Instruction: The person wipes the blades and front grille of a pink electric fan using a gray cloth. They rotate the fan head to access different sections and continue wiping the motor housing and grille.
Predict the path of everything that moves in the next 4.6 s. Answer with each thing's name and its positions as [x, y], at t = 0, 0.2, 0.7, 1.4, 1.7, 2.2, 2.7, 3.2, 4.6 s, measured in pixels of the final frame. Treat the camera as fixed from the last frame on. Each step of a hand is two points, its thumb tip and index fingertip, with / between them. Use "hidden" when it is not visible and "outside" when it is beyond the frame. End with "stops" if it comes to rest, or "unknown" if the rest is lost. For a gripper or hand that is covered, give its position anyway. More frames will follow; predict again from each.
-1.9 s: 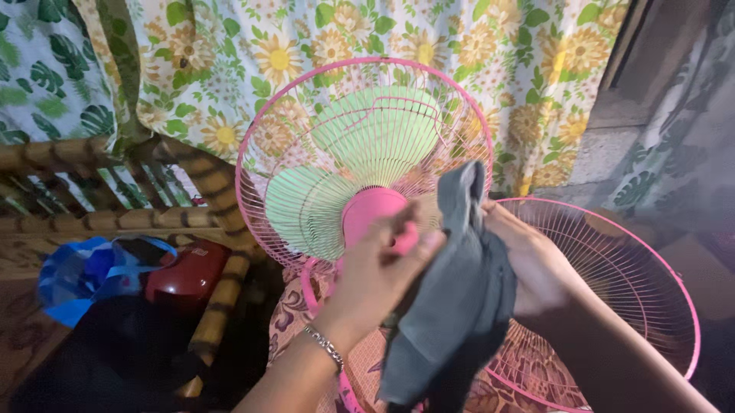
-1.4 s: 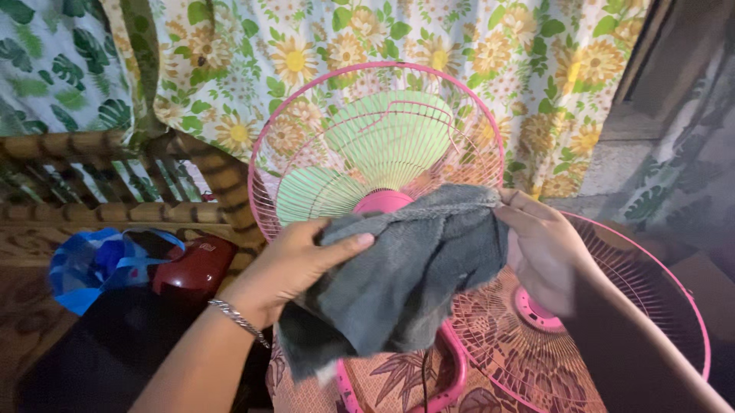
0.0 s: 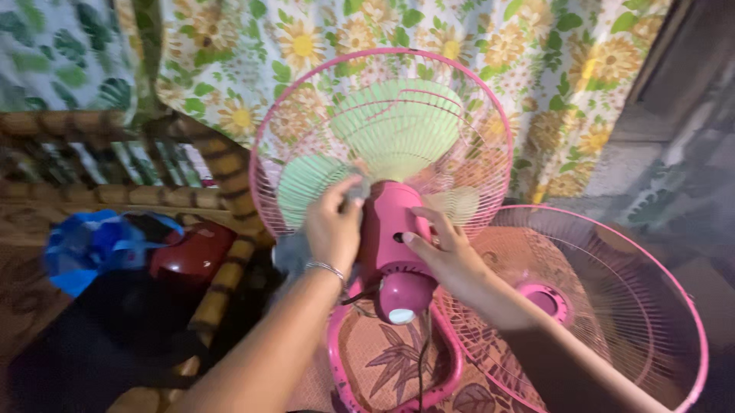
gray cloth: [292, 255] [312, 237] [309, 244] [321, 231] [350, 264] [321, 300] [334, 294] [340, 312] [336, 299]
left hand: [360, 200]/[358, 178] [357, 212]/[382, 189] [360, 221]/[379, 186] [363, 237]/[397, 204] [337, 234]/[364, 208] [369, 243]/[397, 236] [378, 206]/[370, 201] [377, 186]/[380, 203] [392, 241]/[368, 221]
right hand: [404, 238]/[412, 209] [409, 241]/[413, 211] [420, 238]/[411, 211] [428, 237]/[416, 212] [423, 238]/[411, 212] [423, 237]/[409, 211] [426, 240]/[414, 213] [425, 235]/[414, 210] [438, 231]/[427, 213]

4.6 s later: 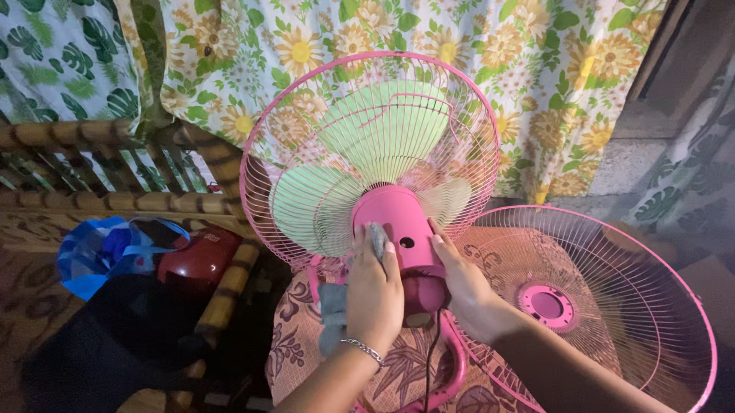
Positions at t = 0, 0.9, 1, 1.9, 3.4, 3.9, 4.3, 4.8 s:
gray cloth: [334, 304] [379, 305] [378, 293] [366, 313] [299, 240] [291, 277] [292, 282] [288, 320]
left hand: [389, 245]/[365, 226] [360, 249]/[367, 263] [362, 247]/[365, 255] [358, 298]/[347, 284] [289, 182]/[269, 148] [286, 179]/[267, 149] [288, 180]/[266, 148] [290, 204]/[244, 185]
right hand: [435, 236]/[424, 218] [443, 232]/[426, 224] [444, 231]/[424, 232] [432, 231]/[414, 232] [326, 226]/[353, 210] [313, 253]/[332, 214] [312, 247]/[339, 220] [298, 277]/[317, 247]

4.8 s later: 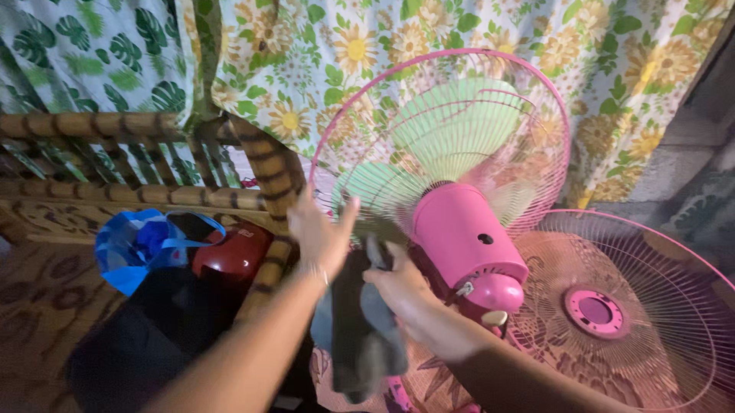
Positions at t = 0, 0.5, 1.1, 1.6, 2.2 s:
gray cloth: [356, 321] [388, 301] [374, 255] [413, 234] [418, 251]
pink electric fan with green blades: [446, 201] [446, 201] [456, 202] [457, 202] [461, 195]
left hand: [361, 202]/[312, 181] [355, 219]/[348, 222] [433, 229]/[440, 193] [407, 192]/[398, 183] [425, 207]/[423, 198]
right hand: [368, 278]/[382, 248] [465, 255]/[454, 227] [453, 268]/[458, 222] [458, 268]/[459, 223] [458, 263]/[460, 219]

